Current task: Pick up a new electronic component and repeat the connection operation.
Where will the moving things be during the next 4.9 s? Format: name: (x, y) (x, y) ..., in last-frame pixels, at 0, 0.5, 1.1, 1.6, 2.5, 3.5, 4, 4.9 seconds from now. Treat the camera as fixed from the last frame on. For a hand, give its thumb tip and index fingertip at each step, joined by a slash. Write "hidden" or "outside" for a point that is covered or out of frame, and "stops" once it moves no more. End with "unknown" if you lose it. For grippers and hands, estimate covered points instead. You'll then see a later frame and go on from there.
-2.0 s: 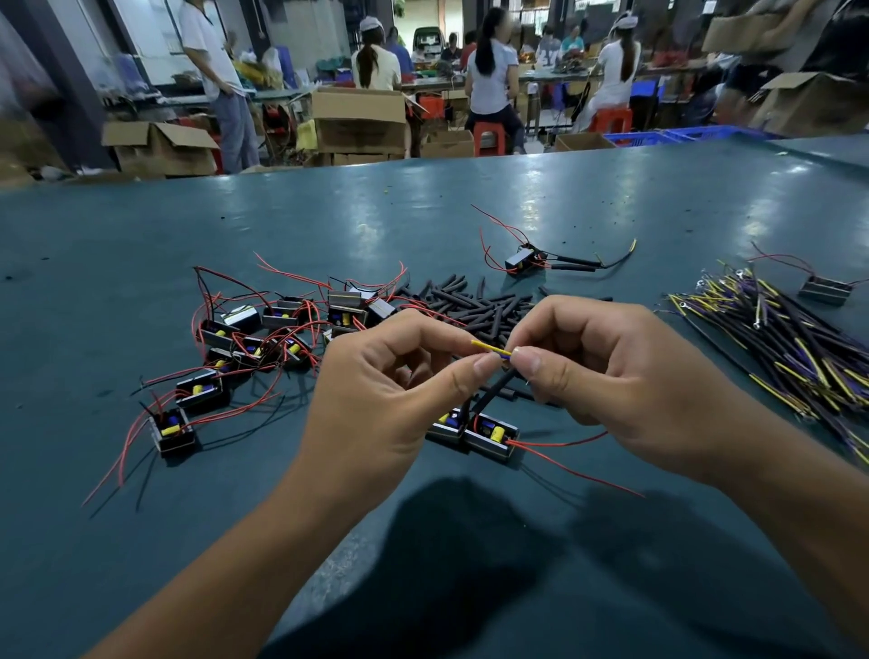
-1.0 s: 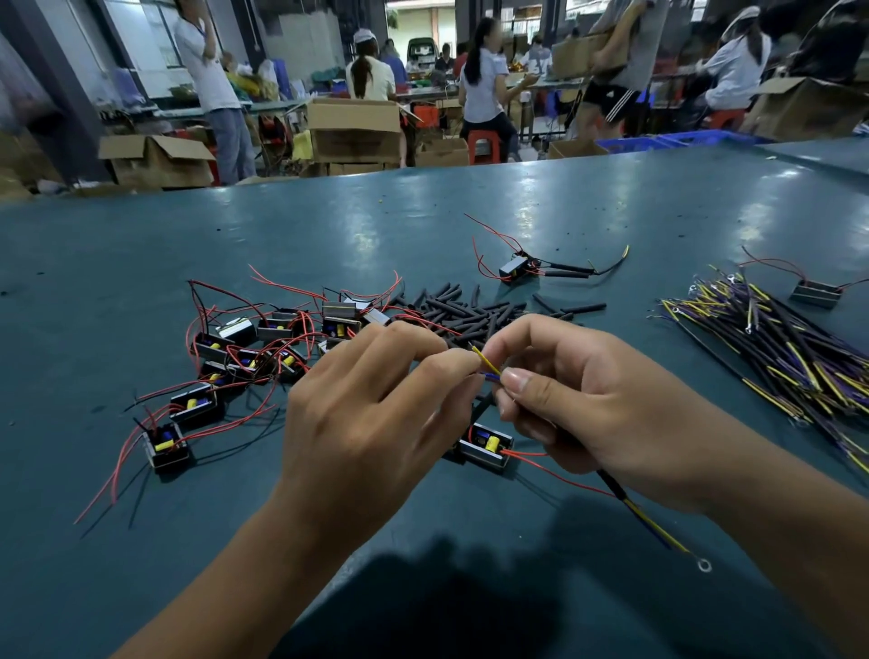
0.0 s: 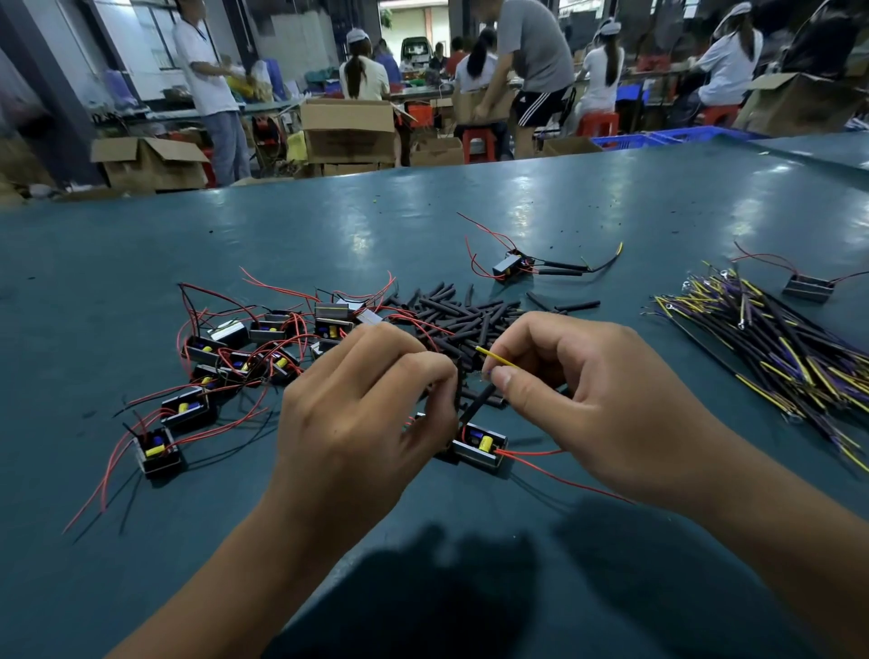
black-sleeved yellow and purple cable: (557, 391) (550, 392) (548, 399) (594, 456) (562, 395) (571, 371) (567, 367) (579, 340)
left hand: (435, 356)/(431, 372) (457, 365)/(453, 360) (447, 367)/(448, 377) (456, 378)/(454, 390) (451, 376)/(448, 377) (472, 413)/(477, 443) (447, 389)/(467, 427) (465, 408)/(471, 430)
right hand: (493, 377)/(490, 387) (487, 380)/(483, 390) (476, 384)/(482, 402) (496, 410)/(509, 437) (501, 392)/(509, 420) (494, 386)/(505, 400) (506, 387)/(514, 392) (492, 370)/(504, 388)

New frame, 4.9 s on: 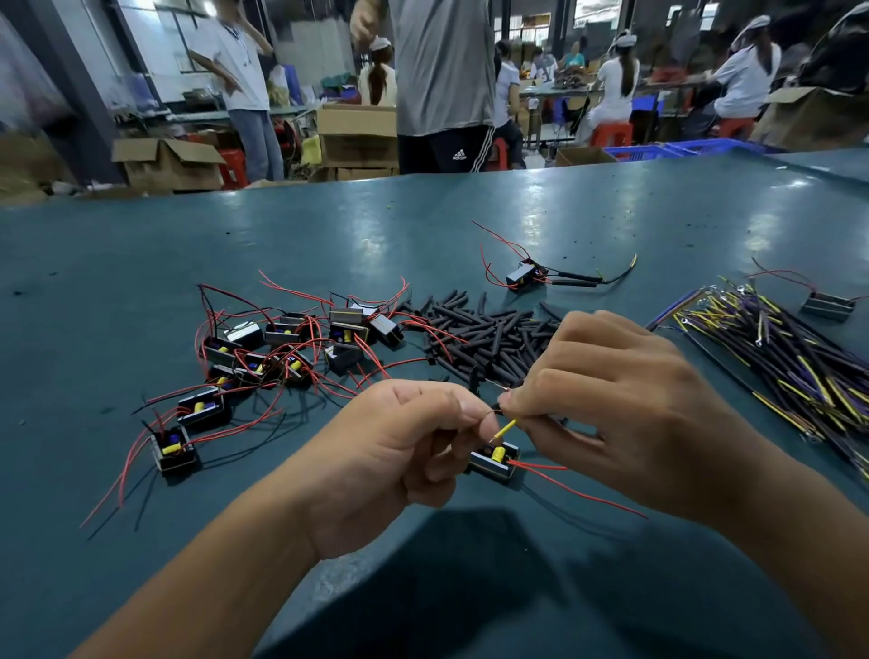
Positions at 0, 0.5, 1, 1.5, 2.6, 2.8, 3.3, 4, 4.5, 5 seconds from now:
black-sleeved yellow and purple cable: (597, 356) (560, 391) (576, 384) (584, 400) (640, 405) (648, 411) (655, 407) (605, 470) (597, 421) (570, 393)
left hand: (482, 419)/(488, 441) (479, 399)/(479, 412) (501, 393)/(502, 388) (483, 385)/(484, 387) (488, 418)/(474, 425) (489, 420)/(465, 430) (478, 432)/(456, 426) (479, 403)/(471, 396) (479, 409)/(464, 410) (480, 408)/(465, 411)
right hand: (510, 383)/(520, 400) (513, 403)/(512, 405) (523, 396)/(517, 401) (513, 404)/(520, 420) (586, 350)/(548, 355) (584, 346)/(554, 332) (584, 337)/(562, 321) (506, 387)/(515, 383) (542, 350)/(529, 340) (525, 379)/(500, 365)

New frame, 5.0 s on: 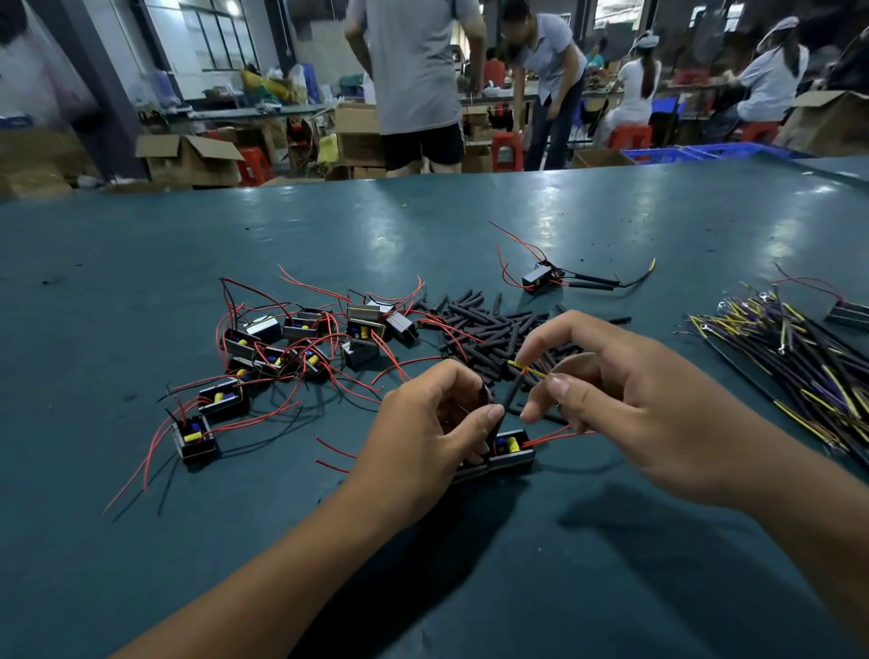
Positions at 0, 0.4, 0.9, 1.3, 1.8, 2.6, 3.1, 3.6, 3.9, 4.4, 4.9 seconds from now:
black-sleeved yellow and purple cable: (591, 395) (588, 390) (583, 378) (579, 387) (574, 397) (579, 393) (576, 390) (571, 399) (562, 403) stops
left hand: (497, 408)/(483, 410) (499, 408)/(484, 412) (497, 409)/(483, 411) (496, 407)/(481, 409) (495, 407)/(480, 411) (492, 408)/(480, 412) (498, 409)/(483, 411) (504, 415)/(492, 418) (507, 410)/(502, 415) (502, 407)/(502, 414) (487, 406)/(497, 395)
right hand: (545, 380)/(522, 365) (528, 375)/(538, 386) (541, 367)/(525, 367) (524, 374)/(531, 376) (514, 387)/(536, 381) (522, 380)/(544, 376) (524, 381)/(525, 375) (520, 387)/(520, 393) (516, 389)/(514, 396) (505, 394)/(512, 399) (505, 395)/(515, 406)

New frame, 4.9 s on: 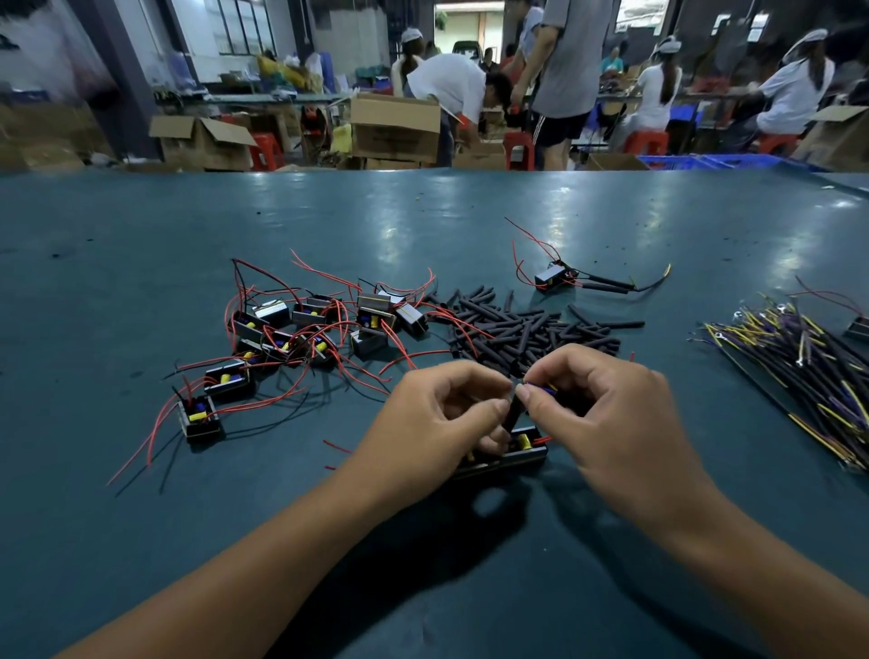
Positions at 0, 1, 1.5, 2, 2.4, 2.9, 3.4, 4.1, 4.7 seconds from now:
black-sleeved yellow and purple cable: (577, 401) (584, 414) (584, 415) (590, 416) (592, 420) (589, 425) stops
left hand: (501, 402)/(511, 392) (507, 381)/(495, 406) (480, 380)/(487, 381) (502, 394)/(492, 389) (511, 392)/(496, 414) (510, 391)/(495, 422) (493, 381)/(487, 401) (502, 391)/(497, 381) (501, 388)/(490, 391)
right hand: (520, 392)/(531, 403) (509, 400)/(516, 409) (507, 405)/(518, 412) (507, 409)/(516, 412) (516, 406)/(518, 410) stops

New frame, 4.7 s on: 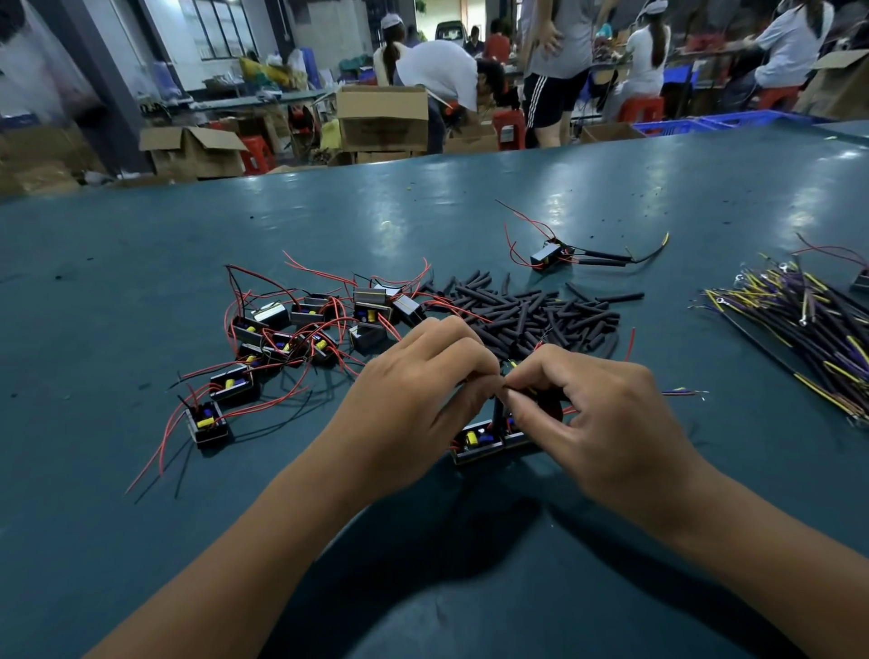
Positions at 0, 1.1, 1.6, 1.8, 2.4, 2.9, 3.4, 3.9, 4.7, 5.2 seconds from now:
black-sleeved yellow and purple cable: (577, 398) (583, 395) (581, 392) (581, 391) (585, 392) (589, 391) (592, 374) (593, 373) (590, 379) (598, 385)
joined pair of black modules with red leads: (496, 438) (492, 439) (492, 437) (494, 436) (494, 439) (498, 436) (503, 437) (519, 439) (503, 455) (501, 456)
left hand: (493, 371)/(484, 375) (476, 390)/(462, 408) (493, 376)/(487, 370) (488, 380)/(485, 366) (488, 370)/(485, 366) (493, 370)/(491, 376) (507, 350)/(511, 365) (517, 382)/(533, 367) (518, 401)/(509, 391) (521, 383)/(517, 389)
right hand: (509, 387)/(512, 395) (498, 387)/(505, 390) (507, 386)/(512, 387) (509, 386)/(517, 389) (510, 388)/(516, 389) (516, 383)/(520, 385) (528, 369)/(539, 383) (536, 372)/(542, 352) (544, 367)/(542, 377) (542, 388)/(548, 404)

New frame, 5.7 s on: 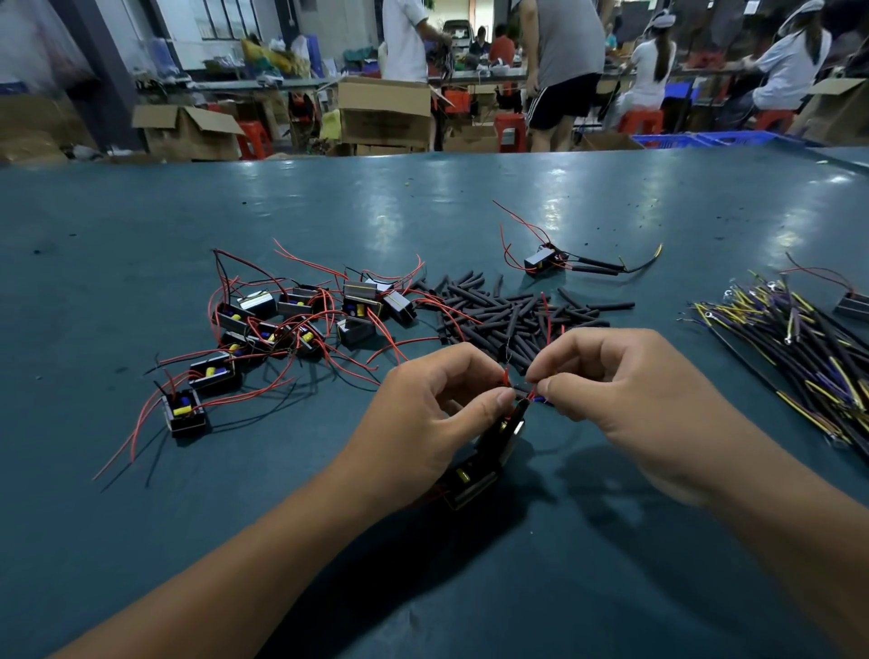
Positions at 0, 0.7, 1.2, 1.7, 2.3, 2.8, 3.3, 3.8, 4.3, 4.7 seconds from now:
black-sleeved yellow and purple cable: (577, 394) (580, 425) (568, 416) (565, 393) (574, 399) (569, 405) (572, 405) (570, 402) stops
left hand: (513, 392)/(506, 393) (515, 394)/(516, 393) (504, 391)/(515, 383) (515, 365)/(494, 378) (506, 380)/(490, 390) (499, 385)/(486, 393) (496, 382)/(490, 391) (506, 379)/(498, 391) (483, 381)/(501, 384) (486, 372)/(498, 360)
right hand: (537, 384)/(527, 376) (515, 377)/(515, 373) (507, 377)/(511, 377) (505, 387)/(505, 391) (506, 392)/(506, 398) (503, 397)/(503, 402) (503, 398)/(515, 396) (508, 398)/(510, 408) (509, 388)/(516, 402) (504, 394)/(509, 404)

